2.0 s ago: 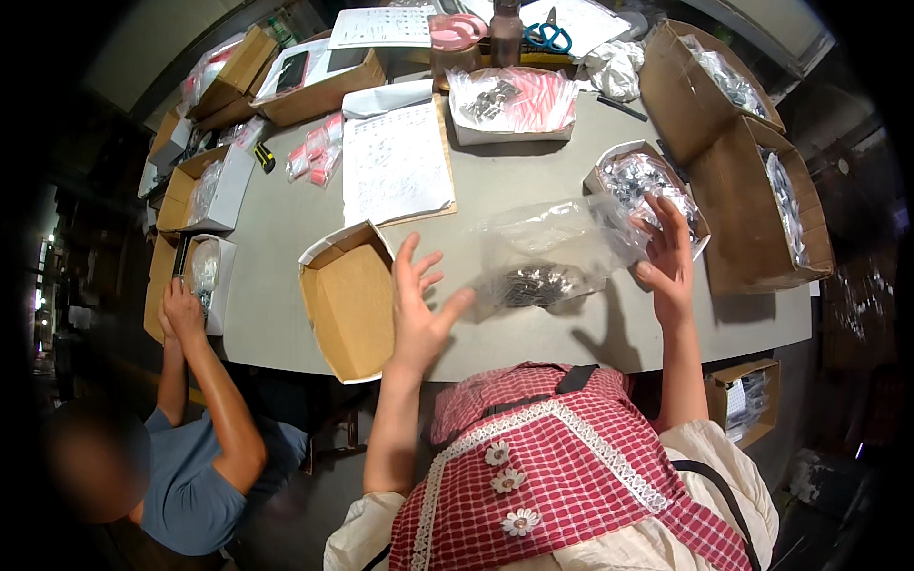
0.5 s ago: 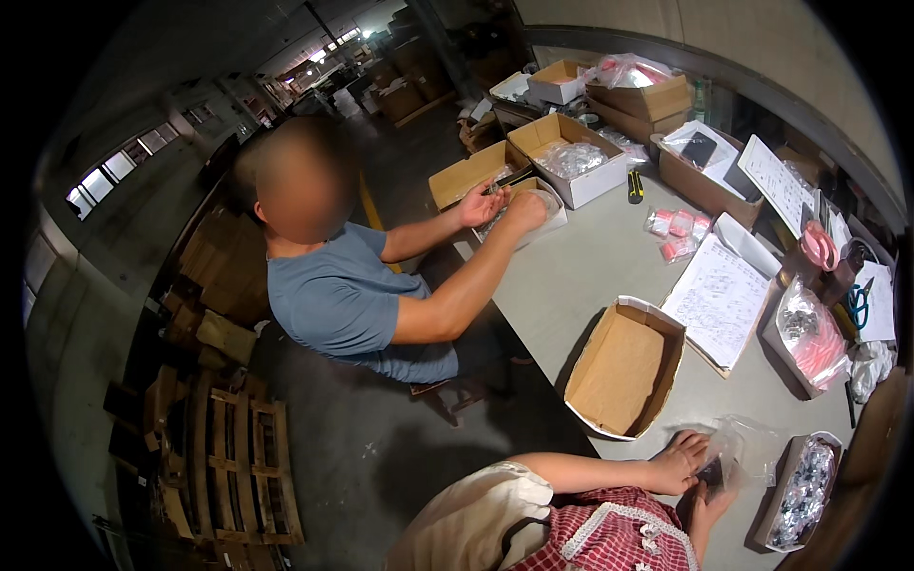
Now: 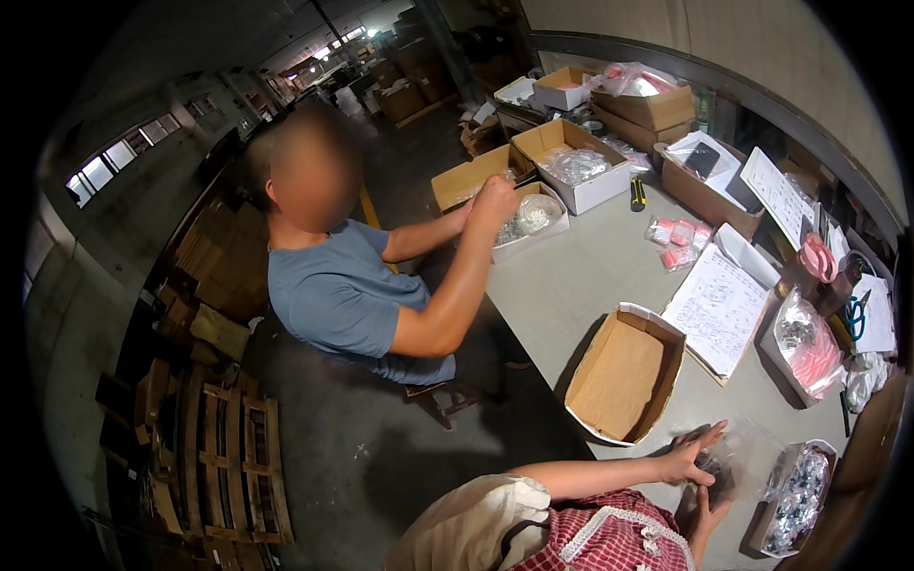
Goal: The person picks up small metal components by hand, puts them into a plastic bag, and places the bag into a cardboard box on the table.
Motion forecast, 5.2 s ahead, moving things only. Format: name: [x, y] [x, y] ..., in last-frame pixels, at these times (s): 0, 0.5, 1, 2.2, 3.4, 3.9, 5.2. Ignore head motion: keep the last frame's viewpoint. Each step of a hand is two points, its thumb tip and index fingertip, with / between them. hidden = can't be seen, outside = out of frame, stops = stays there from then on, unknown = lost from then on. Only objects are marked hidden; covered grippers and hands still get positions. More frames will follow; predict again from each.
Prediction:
clear plastic bag of small metal parts: [733, 465] [733, 470] [734, 473] [731, 478] [736, 475] [730, 483] [650, 453]
left hand: [706, 482]/[723, 421] [698, 491]/[722, 437] [699, 493]/[722, 440] [703, 492]/[725, 445] [704, 489]/[725, 446] [701, 496]/[722, 453] [651, 455]/[652, 434]
right hand: [703, 486]/[726, 472] [699, 488]/[722, 473] [698, 488]/[720, 475] [698, 487]/[718, 477] [700, 485]/[717, 476] [732, 498]/[758, 473] [754, 524]/[774, 509]

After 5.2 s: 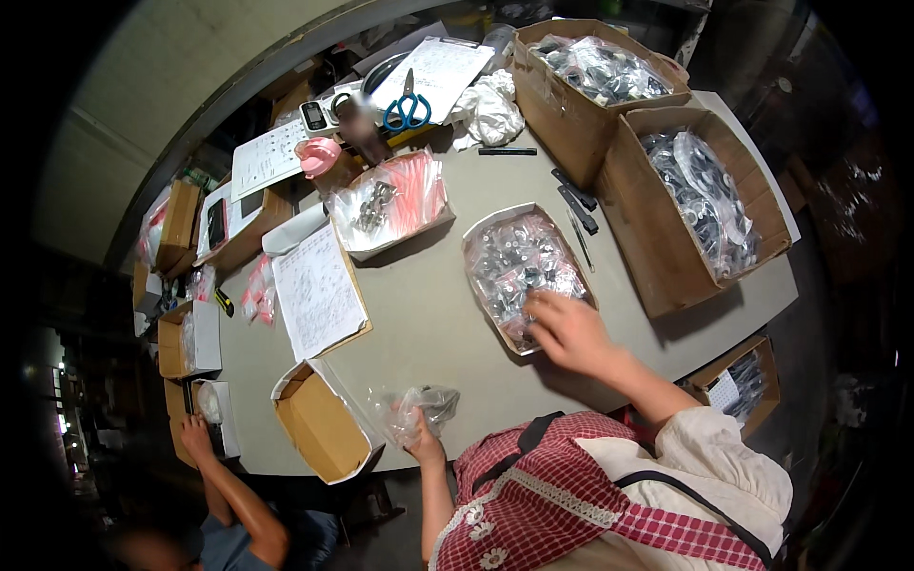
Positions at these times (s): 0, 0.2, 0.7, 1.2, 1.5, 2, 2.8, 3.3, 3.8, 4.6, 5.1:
clear plastic bag of small metal parts: [417, 408] [417, 406] [422, 404] [418, 405] [420, 405] [417, 403] [422, 407] [457, 253] [498, 130] [478, 172] [478, 172]
shallow white box of bagged metal parts: [526, 276] [529, 277] [527, 276] [527, 276] [526, 275] [534, 268] [538, 279] [538, 279] [538, 279] [539, 269] [492, 278]
left hand: [418, 409]/[400, 399] [417, 405]/[394, 397] [419, 401]/[402, 392] [417, 399]/[396, 392] [419, 400]/[402, 392] [420, 401]/[400, 393] [427, 402]/[398, 388] [459, 355]/[409, 324] [447, 358]/[412, 345] stops
right hand: [538, 334]/[535, 304] [507, 313]/[522, 253] [511, 292]/[500, 258] [499, 274]/[509, 230] [514, 284]/[524, 236] [502, 256]/[495, 232] [481, 343]/[460, 293] [493, 214]/[487, 181] [538, 151]/[536, 124] [579, 253]/[577, 225] [533, 259]/[531, 232]

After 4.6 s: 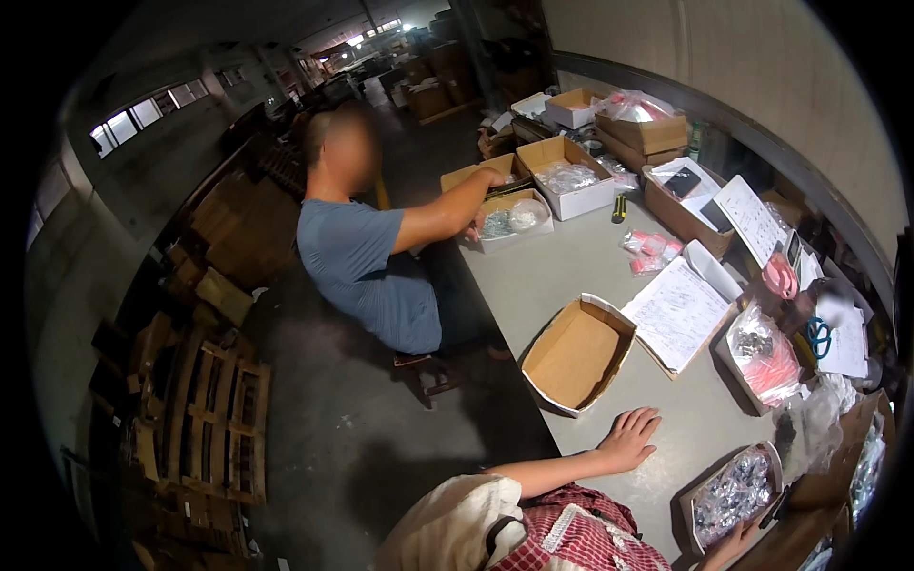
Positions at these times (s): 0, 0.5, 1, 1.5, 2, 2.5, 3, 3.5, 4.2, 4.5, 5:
empty shallow cardboard box: [578, 354] [578, 354] [578, 354] [578, 354] [623, 337] [699, 314] [810, 390] [835, 368] stops
shallow white box of bagged metal parts: [733, 497] [724, 464] stops
left hand: [651, 448]/[658, 416] [650, 447]/[657, 417] [610, 468]/[623, 450] [560, 390]/[569, 413] [577, 389]/[586, 393] [649, 350]/[652, 364] [761, 388]/[759, 404] [836, 398]/[815, 440] [537, 506]/[507, 501] [482, 540]/[463, 506] outside/[523, 520]
right hand: [740, 520]/[758, 510] [734, 488]/[750, 477] [695, 529]/[702, 518] [686, 538]/[690, 529] [691, 532]/[694, 533] [690, 538]/[693, 537] [687, 540]/[691, 538] [688, 542]/[690, 539] [690, 535]/[694, 533] stops

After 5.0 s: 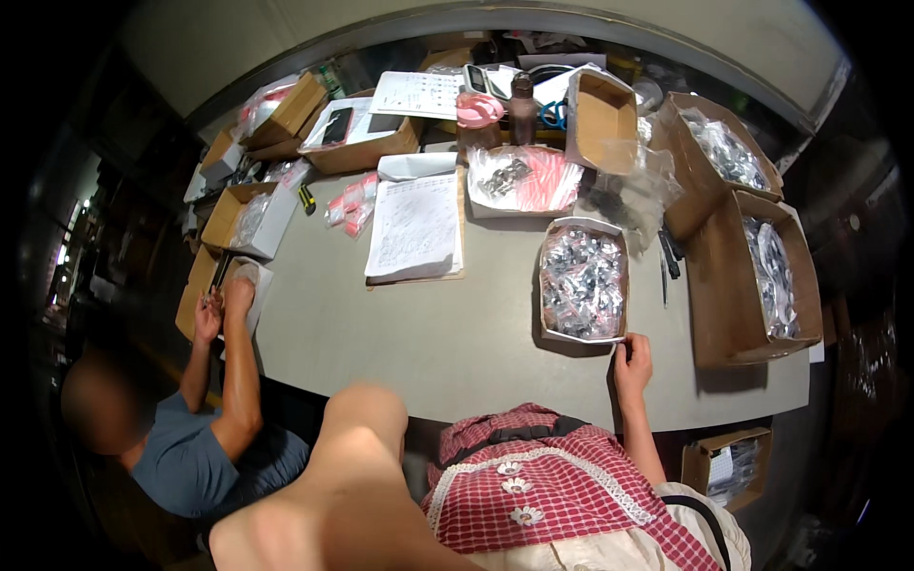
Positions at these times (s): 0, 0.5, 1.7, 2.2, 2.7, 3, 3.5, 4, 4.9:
clear plastic bag of small metal parts: [634, 188] [634, 188] [634, 188] [634, 188] [634, 188] [634, 188] [653, 174] [647, 184] [647, 184]
empty shallow cardboard box: [603, 123] [603, 123] [603, 123] [603, 123] [603, 123] [603, 123] [620, 95] stops
white sheet of sticker labels: hidden hidden hidden [507, 68] [455, 106] [435, 296] [433, 306] stops
box of red-striped zip bags: [524, 181] [524, 181] [524, 181] [524, 181] [524, 181] [524, 181] [524, 181] [511, 186] [507, 188]
left hand: outside [490, 217]/[492, 248] [510, 86]/[507, 83] [500, 37]/[491, 42] [427, 107]/[437, 101] [453, 330]/[458, 324] [458, 345]/[461, 332] [454, 347]/[457, 335] [463, 342]/[466, 330]
right hand: [624, 346]/[625, 341] [628, 337]/[629, 333] [644, 305]/[647, 290] [646, 301]/[647, 286] [642, 296]/[643, 282] [618, 233]/[612, 225] [607, 168]/[602, 138] [549, 212]/[554, 224] [611, 184]/[612, 174]

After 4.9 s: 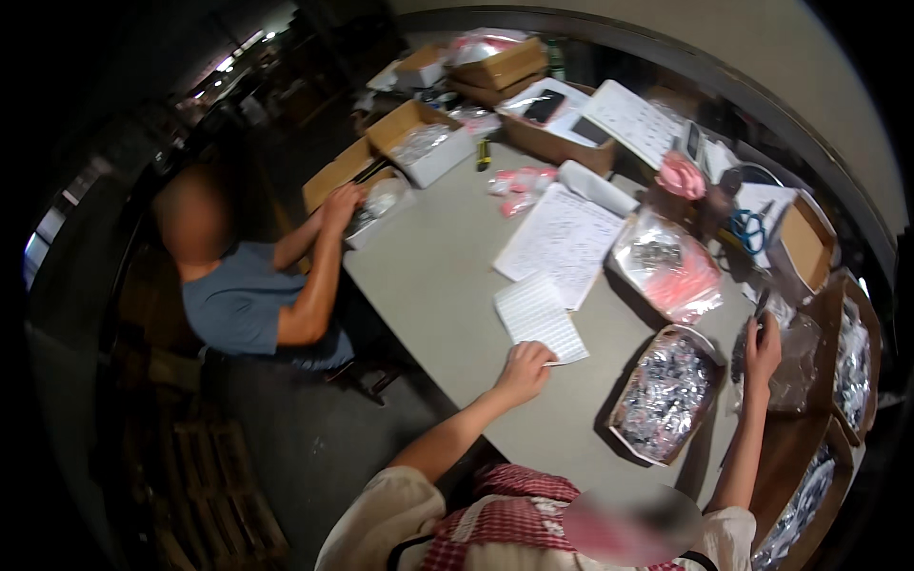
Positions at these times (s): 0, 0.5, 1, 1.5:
white sheet of sticker labels: [540, 320] [552, 315] [567, 319] [582, 336]
black marker pen: [760, 305] [633, 376] [688, 371] [676, 431]
left hand: [543, 368]/[552, 360] [557, 363]/[565, 356] [569, 369]/[579, 365] [569, 373]/[572, 372]
right hand: [754, 323]/[760, 314] [640, 398]/[647, 386] [691, 391]/[695, 385] [673, 448]/[682, 443]

